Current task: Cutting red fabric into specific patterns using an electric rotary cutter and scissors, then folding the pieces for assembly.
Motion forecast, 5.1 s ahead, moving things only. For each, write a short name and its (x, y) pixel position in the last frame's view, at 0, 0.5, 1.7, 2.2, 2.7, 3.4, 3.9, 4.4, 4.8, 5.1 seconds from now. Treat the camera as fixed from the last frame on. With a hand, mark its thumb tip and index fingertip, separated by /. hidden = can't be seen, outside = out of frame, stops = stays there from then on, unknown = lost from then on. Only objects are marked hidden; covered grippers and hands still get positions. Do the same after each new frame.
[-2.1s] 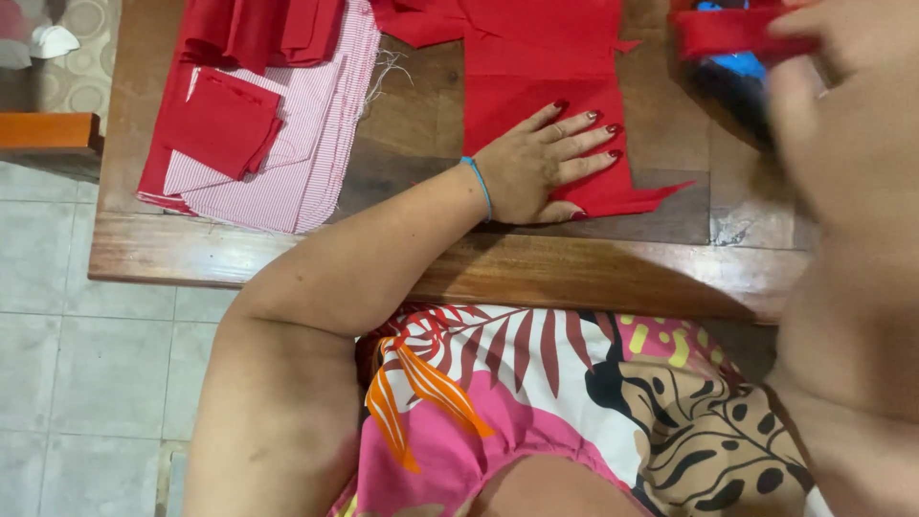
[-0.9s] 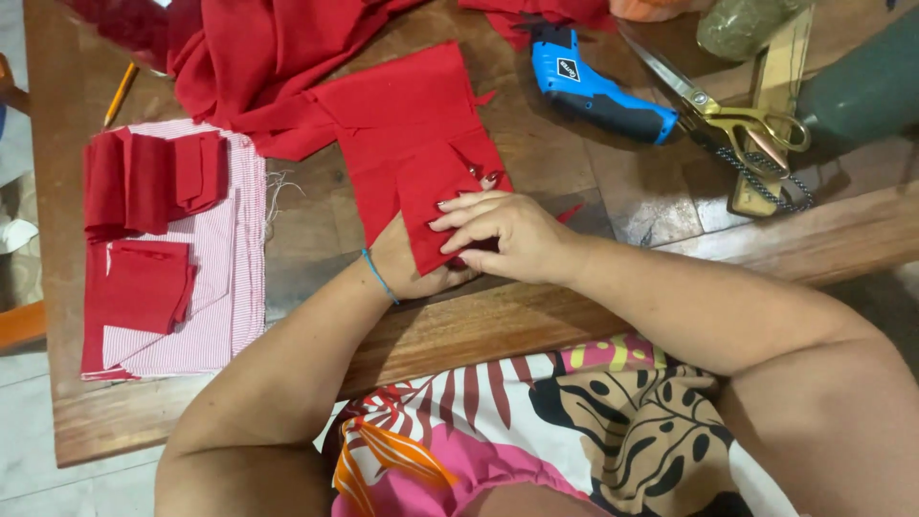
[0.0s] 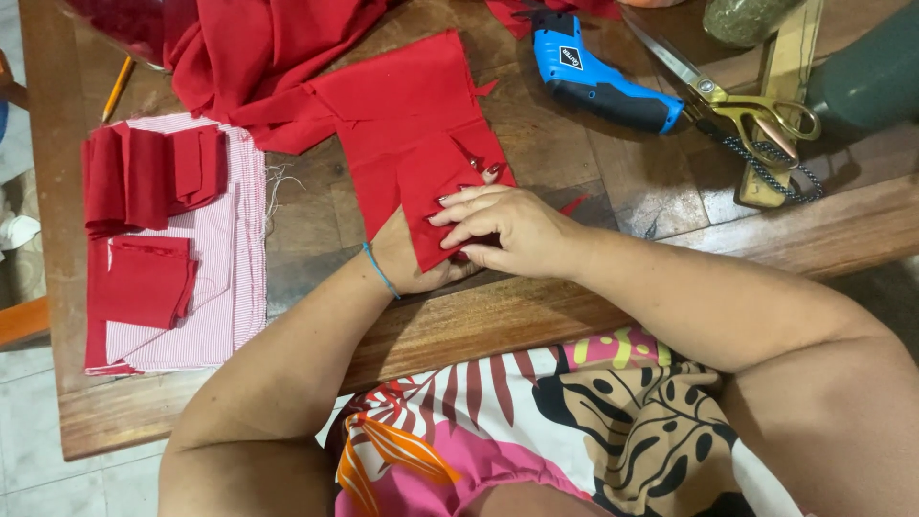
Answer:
small red fabric pattern piece: (439, 200) (441, 199) (459, 218) (476, 218) (475, 215) (477, 210) (477, 205) (470, 196) (468, 187) (470, 185)
left hand: (470, 270)/(479, 240) (467, 265)/(473, 242) (458, 233)/(461, 225) (452, 225)/(455, 221) (415, 179)/(421, 164) (423, 178)/(422, 171) (418, 185)/(416, 182) (416, 169)/(417, 163) (407, 159)/(407, 152) (407, 156)/(405, 150)
right hand: (463, 250)/(443, 245) (465, 252)/(445, 247) (472, 265)/(466, 258) (494, 280)/(476, 262) (499, 277)/(475, 263) (486, 280)/(470, 263) (487, 148)/(475, 119) (479, 149)/(476, 117) (479, 138)/(477, 108) (478, 138)/(478, 109)

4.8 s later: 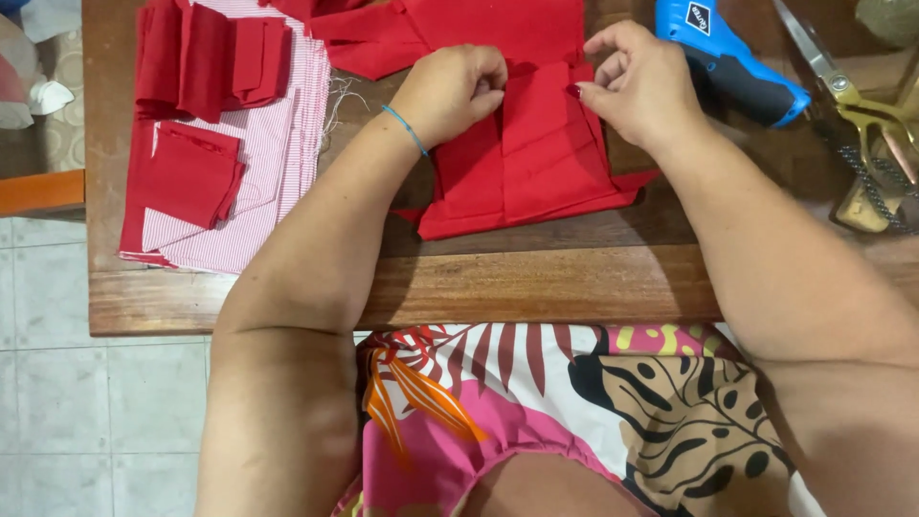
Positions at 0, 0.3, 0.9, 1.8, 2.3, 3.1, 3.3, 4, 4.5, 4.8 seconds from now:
left hand: (492, 98)/(495, 91) (492, 95)/(493, 88) (492, 96)/(491, 86) (497, 97)/(490, 88) (500, 97)/(489, 89) (499, 90)/(492, 75) (540, 113)/(529, 83) (544, 120)/(517, 91) (546, 123)/(527, 87) (545, 122)/(534, 79)
right hand: (579, 91)/(586, 55) (578, 90)/(587, 57) (549, 221)/(544, 200) (545, 216)/(531, 212) (542, 224)/(530, 217) (562, 106)/(578, 74) (571, 92)/(582, 65) (607, 93)/(600, 87) (578, 82)/(588, 89) (570, 94)/(584, 95)

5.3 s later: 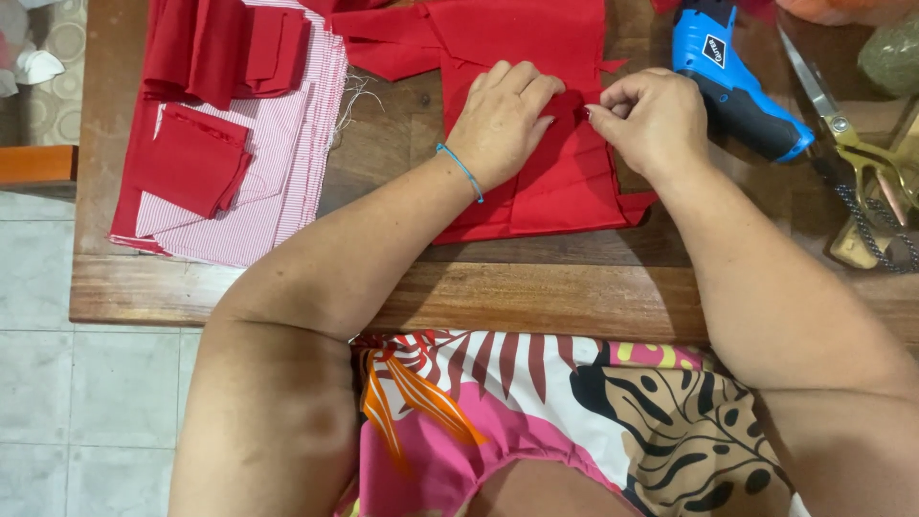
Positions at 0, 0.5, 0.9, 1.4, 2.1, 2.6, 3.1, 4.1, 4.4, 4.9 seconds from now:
left hand: (549, 122)/(558, 90) (549, 124)/(558, 85) (573, 168)/(591, 150) (567, 233)/(601, 211) (564, 233)/(598, 220) (578, 273)/(606, 230) (571, 288)/(607, 233) (561, 246)/(574, 236) (559, 243)/(562, 239) (527, 239)/(543, 230)
right hand: (588, 109)/(600, 111) (593, 110)/(602, 109) (595, 111)/(602, 112) (596, 109)/(603, 112) (602, 108)/(612, 103) (599, 108)/(603, 113) (601, 104)/(601, 106) (578, 180)/(546, 155) (595, 229)/(583, 216) (615, 235)/(597, 228)

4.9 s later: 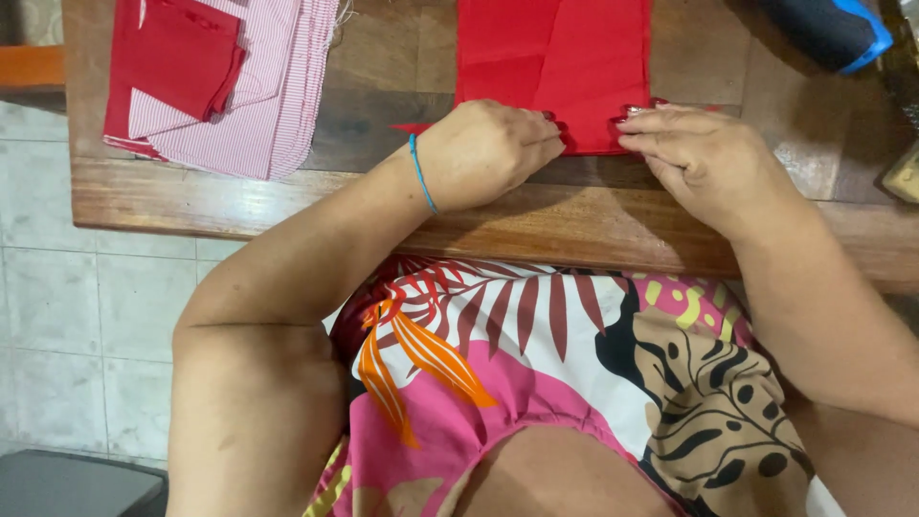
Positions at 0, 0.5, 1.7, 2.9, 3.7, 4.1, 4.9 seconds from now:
left hand: (542, 154)/(560, 145) (544, 143)/(545, 149) (530, 154)/(550, 146) (534, 223)/(553, 146) (517, 208)/(536, 155) (504, 203)/(525, 152) (523, 155)/(541, 142)
right hand: (641, 154)/(622, 144) (656, 148)/(623, 147) (642, 146)/(626, 143) (554, 94)/(559, 30) (544, 111)/(557, 27) (541, 107)/(556, 22) (546, 101)/(564, 19)

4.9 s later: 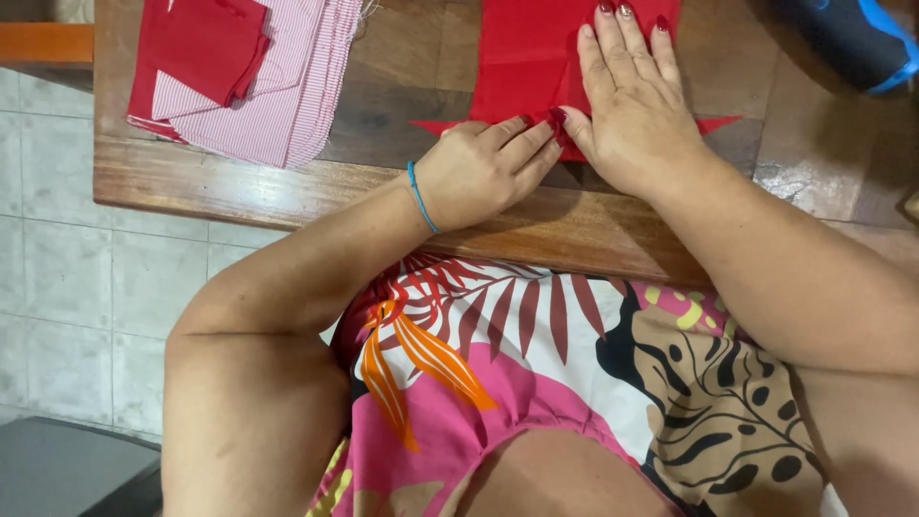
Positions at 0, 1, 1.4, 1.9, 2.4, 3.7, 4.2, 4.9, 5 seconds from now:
left hand: (535, 161)/(554, 148) (533, 163)/(541, 156) (528, 177)/(530, 165) (499, 167)/(504, 157) (585, 65)/(609, 40) (649, 105)/(652, 19) (648, 119)/(654, 21) stops
right hand: (561, 108)/(585, 25) (554, 123)/(584, 28) (547, 138)/(580, 28) (540, 150)/(579, 30) (538, 151)/(581, 29) (547, 257)/(569, 171) (550, 264)/(560, 186) (659, 151)/(647, 144) (661, 151)/(647, 144)

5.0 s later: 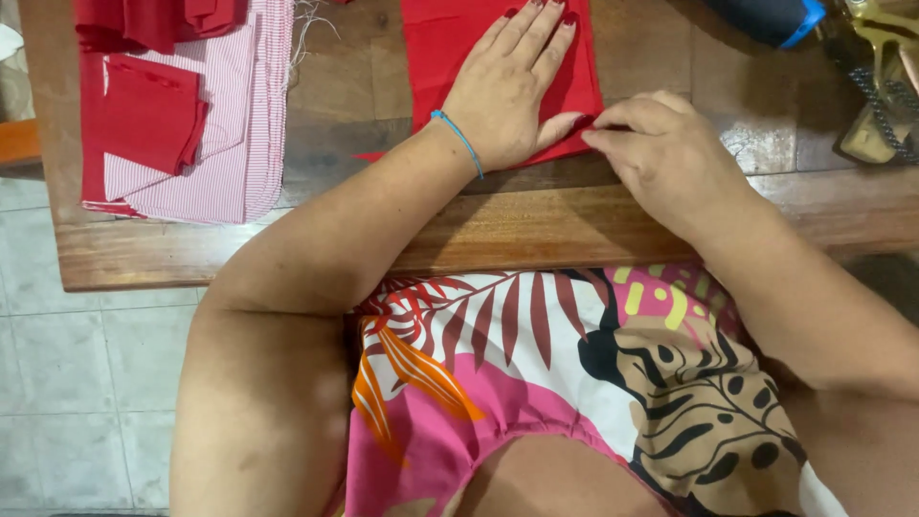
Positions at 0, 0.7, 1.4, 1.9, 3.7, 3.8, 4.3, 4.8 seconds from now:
left hand: (584, 116)/(570, 22) (580, 114)/(569, 24) (578, 112)/(567, 25) (580, 136)/(567, 28) (574, 160)/(566, 30) stops
right hand: (599, 141)/(583, 137) (601, 153)/(580, 137) (610, 156)/(582, 139) (613, 165)/(587, 148) outside outside outside (567, 9)/outside

